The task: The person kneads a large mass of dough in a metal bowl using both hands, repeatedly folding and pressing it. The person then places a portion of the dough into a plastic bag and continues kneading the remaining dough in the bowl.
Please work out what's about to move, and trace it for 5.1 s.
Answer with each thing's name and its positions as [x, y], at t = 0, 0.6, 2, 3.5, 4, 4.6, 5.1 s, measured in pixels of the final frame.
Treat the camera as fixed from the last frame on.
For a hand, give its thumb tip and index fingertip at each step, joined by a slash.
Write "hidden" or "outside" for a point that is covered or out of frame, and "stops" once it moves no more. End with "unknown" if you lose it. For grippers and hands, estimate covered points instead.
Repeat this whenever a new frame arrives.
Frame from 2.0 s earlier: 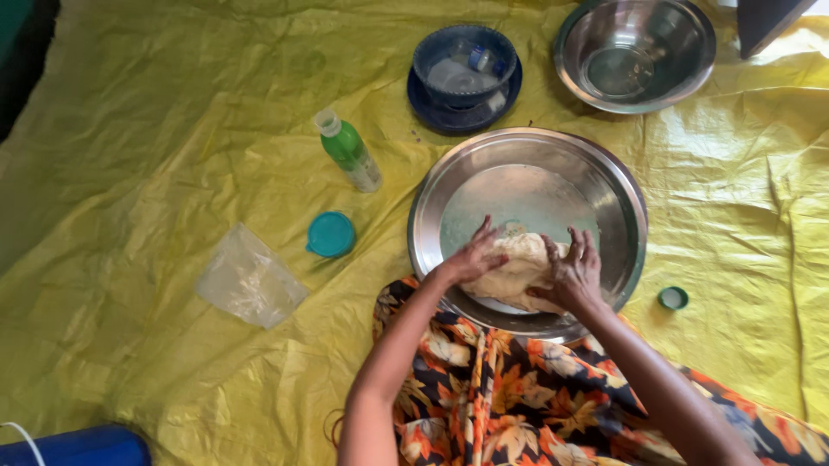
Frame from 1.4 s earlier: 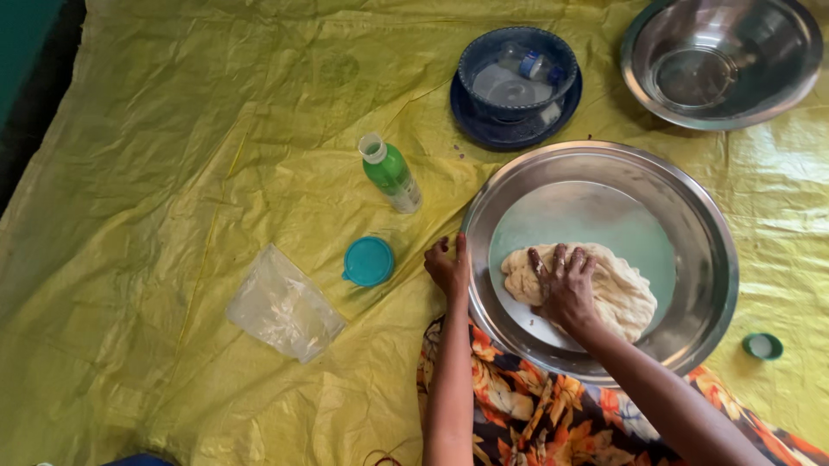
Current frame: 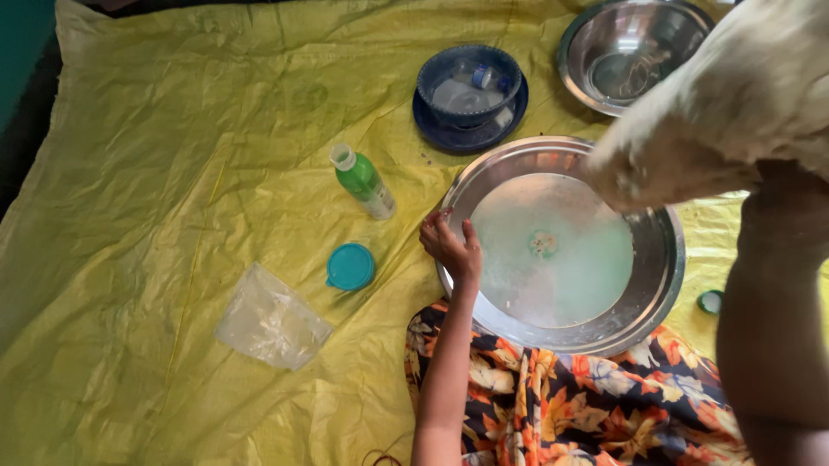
lump of pale dough: [719, 110] [569, 219] [553, 219] [562, 251] [553, 243] [563, 258] [567, 252]
left hand: [467, 217]/[447, 209] [596, 221]/[563, 174] [566, 185]/[535, 183] [577, 251]/[544, 187] [567, 225]/[551, 200] [559, 229]/[527, 219] [559, 285]/[546, 207]
right hand: [702, 153]/[799, 113] [563, 252]/[583, 212] [559, 176]/[572, 186] [565, 259]/[570, 202] [569, 236]/[576, 214] [574, 259]/[571, 218] [558, 300]/[583, 215]

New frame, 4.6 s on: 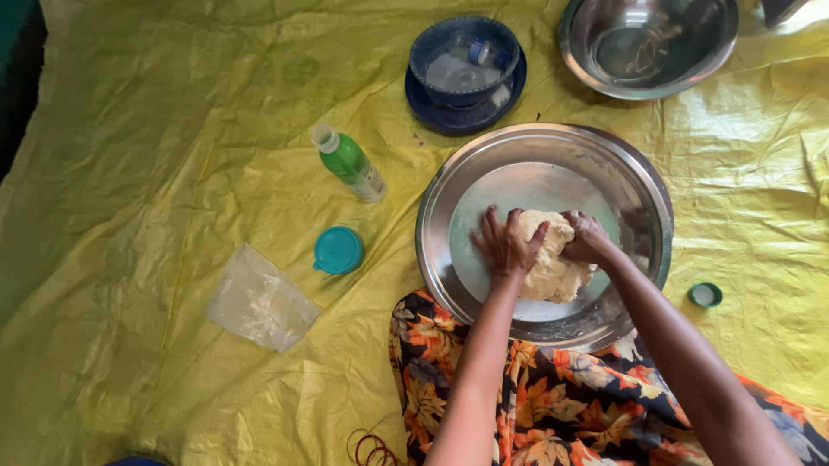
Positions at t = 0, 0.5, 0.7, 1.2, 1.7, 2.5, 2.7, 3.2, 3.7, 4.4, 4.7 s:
lump of pale dough: [551, 255] [554, 249] [550, 246] [544, 240] [547, 246] [543, 249] [551, 250] [543, 236] [539, 240] [566, 239] [561, 235]
left hand: [546, 226]/[516, 215] [544, 283]/[534, 204] [534, 288]/[555, 213] [546, 241]/[552, 209] [544, 252]/[541, 240] [544, 232]/[482, 179] [536, 275]/[539, 190] [540, 223]/[550, 190] [535, 216]/[530, 209] [536, 225]/[510, 212] [531, 223]/[510, 211]
right hand: [562, 256]/[561, 214] [543, 298]/[570, 212] [539, 292]/[559, 214] [546, 261]/[569, 200] [565, 230]/[564, 219] [557, 285]/[583, 215] [538, 270]/[556, 206] [543, 248]/[553, 207] [569, 269]/[576, 211] [707, 226]/[681, 226] [750, 227]/[637, 219]

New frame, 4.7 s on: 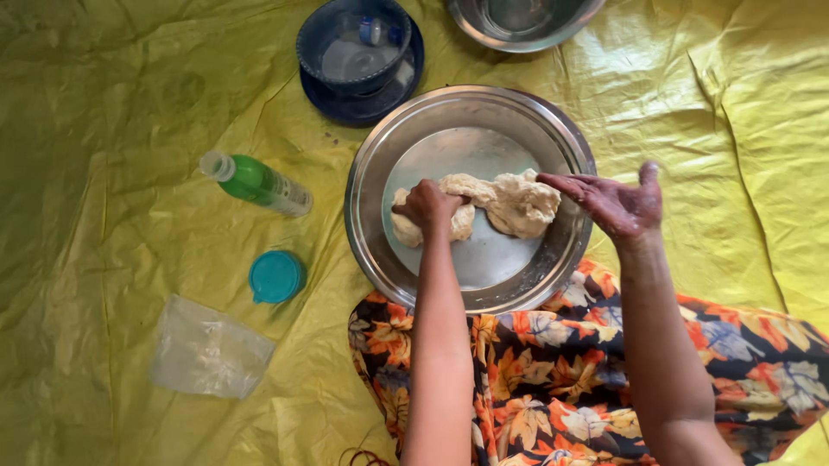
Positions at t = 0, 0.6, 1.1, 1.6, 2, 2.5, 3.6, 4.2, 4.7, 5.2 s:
lump of pale dough: [492, 205] [495, 202] [491, 210] [531, 226] [512, 203] [507, 197] [510, 218] stops
lump of pale dough: hidden hidden hidden [415, 215] [391, 194] [395, 194] [397, 274] [376, 281] [404, 303] [404, 303]
clear plastic bag: [209, 351] [209, 351] [209, 351] [209, 351] [209, 351] [209, 351] [209, 351] [204, 340] [209, 322] [530, 208]
left hand: [462, 199]/[438, 192] [466, 208]/[443, 192] [447, 210]/[441, 191] [431, 201]/[419, 192] [401, 178]/[395, 180] [400, 180]/[384, 197] [301, 253]/[279, 245] [247, 340]/[235, 351] [241, 304]/[235, 309] [450, 273]/[449, 293]
right hand: [660, 160]/[559, 175] [473, 217]/[437, 170] [473, 210]/[472, 197] [533, 239]/[517, 212] [513, 250]/[530, 188] [502, 222]/[499, 189] [443, 284]/[397, 228] [441, 271]/[404, 213] [535, 176]/[531, 157] [550, 173]/[525, 162]

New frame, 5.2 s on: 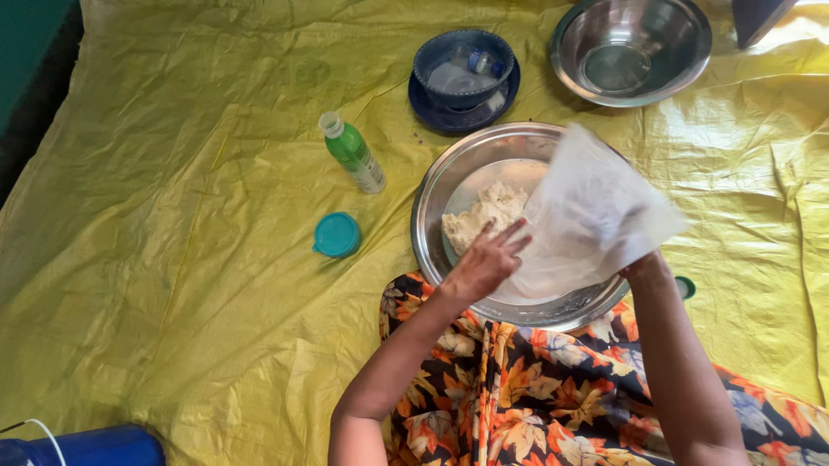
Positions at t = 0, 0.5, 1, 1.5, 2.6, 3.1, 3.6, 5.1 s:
lump of pale dough: [487, 216] [487, 216] [487, 216] [487, 216] [486, 218] [544, 204] [590, 232] [565, 212]
clear plastic bag: [593, 217] [516, 239] [490, 198] [446, 163] [424, 163] [425, 196] [504, 195] [526, 212]
left hand: [503, 263]/[498, 278] [507, 225]/[501, 226] [435, 175]/[440, 181] [411, 161]/[419, 165] [416, 197]/[406, 172] [450, 217]/[451, 185] [534, 225]/[542, 171] [521, 222]/[510, 228]
right hand: [617, 204]/[595, 194] [542, 216]/[535, 207] [548, 195]/[550, 190] [499, 233]/[473, 216] [488, 256]/[454, 237] [550, 235]/[579, 197] [594, 237]/[584, 211] [567, 230]/[628, 216]

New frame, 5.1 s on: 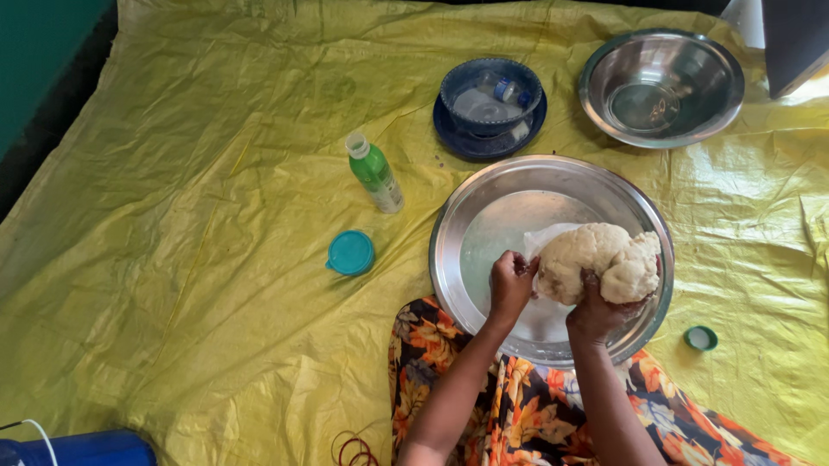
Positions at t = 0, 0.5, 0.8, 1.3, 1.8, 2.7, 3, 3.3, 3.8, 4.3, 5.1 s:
lump of pale dough: [597, 264] [589, 263] [562, 252] [543, 291] [531, 297] [535, 294] [538, 300] [531, 295] [522, 276] [506, 260] [483, 256]
clear plastic bag: [547, 252] [537, 269] [527, 289] [543, 315] [536, 301] [537, 288] [539, 291] [529, 289] [522, 280] [507, 269] [502, 261]
left hand: [539, 261]/[527, 265] [525, 255]/[535, 273] [505, 250]/[518, 261] [522, 259]/[521, 267] [512, 271]/[514, 277] [514, 254]/[511, 261] [524, 272]/[513, 274] [510, 251]/[504, 249] [499, 247]/[494, 260] [522, 244]/[493, 227] [478, 238]/[454, 237]
right hand: [587, 275]/[651, 268] [568, 274]/[626, 268] [542, 261]/[593, 246] [583, 314]/[603, 260] [564, 321]/[563, 281] [536, 334]/[553, 278] [548, 336]/[557, 284] [542, 328]/[544, 281] [516, 280]/[535, 254] [511, 266]/[511, 243] [522, 257]/[529, 250]

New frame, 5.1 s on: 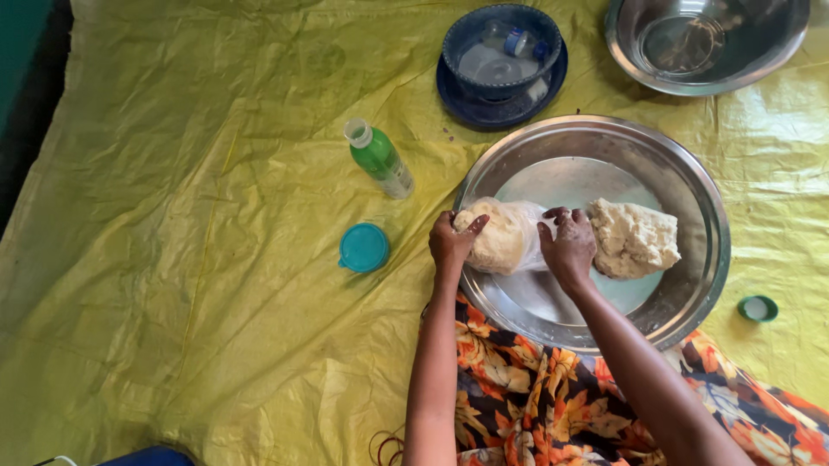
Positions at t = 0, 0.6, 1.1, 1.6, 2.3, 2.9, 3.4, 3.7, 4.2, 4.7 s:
lump of pale dough: [494, 236] [504, 249] [530, 234] [551, 237] [568, 262] [592, 285] [466, 268] [475, 268] [658, 139] [670, 43]
clear plastic bag: [516, 237] [523, 253] [553, 245] [564, 275] [576, 280] [593, 273] [484, 255] [498, 256] [679, 129] [670, 43]
left hand: [487, 217]/[460, 217] [520, 262]/[466, 228] [553, 252]/[497, 235] [576, 247]/[518, 236] [558, 260]/[545, 260] [538, 239]/[551, 254] [502, 216]/[523, 223] [553, 206]/[573, 210] [457, 220]/[449, 216] [470, 225]/[461, 215]
right hand: [536, 229]/[543, 220] [552, 237]/[549, 240] [561, 256]/[555, 257] [578, 269]/[575, 263] [609, 269]/[612, 260] [658, 238]/[647, 230] [529, 296]/[531, 228] [534, 232]/[533, 216] [742, 78]/[726, 76] [658, 81]/[670, 63]

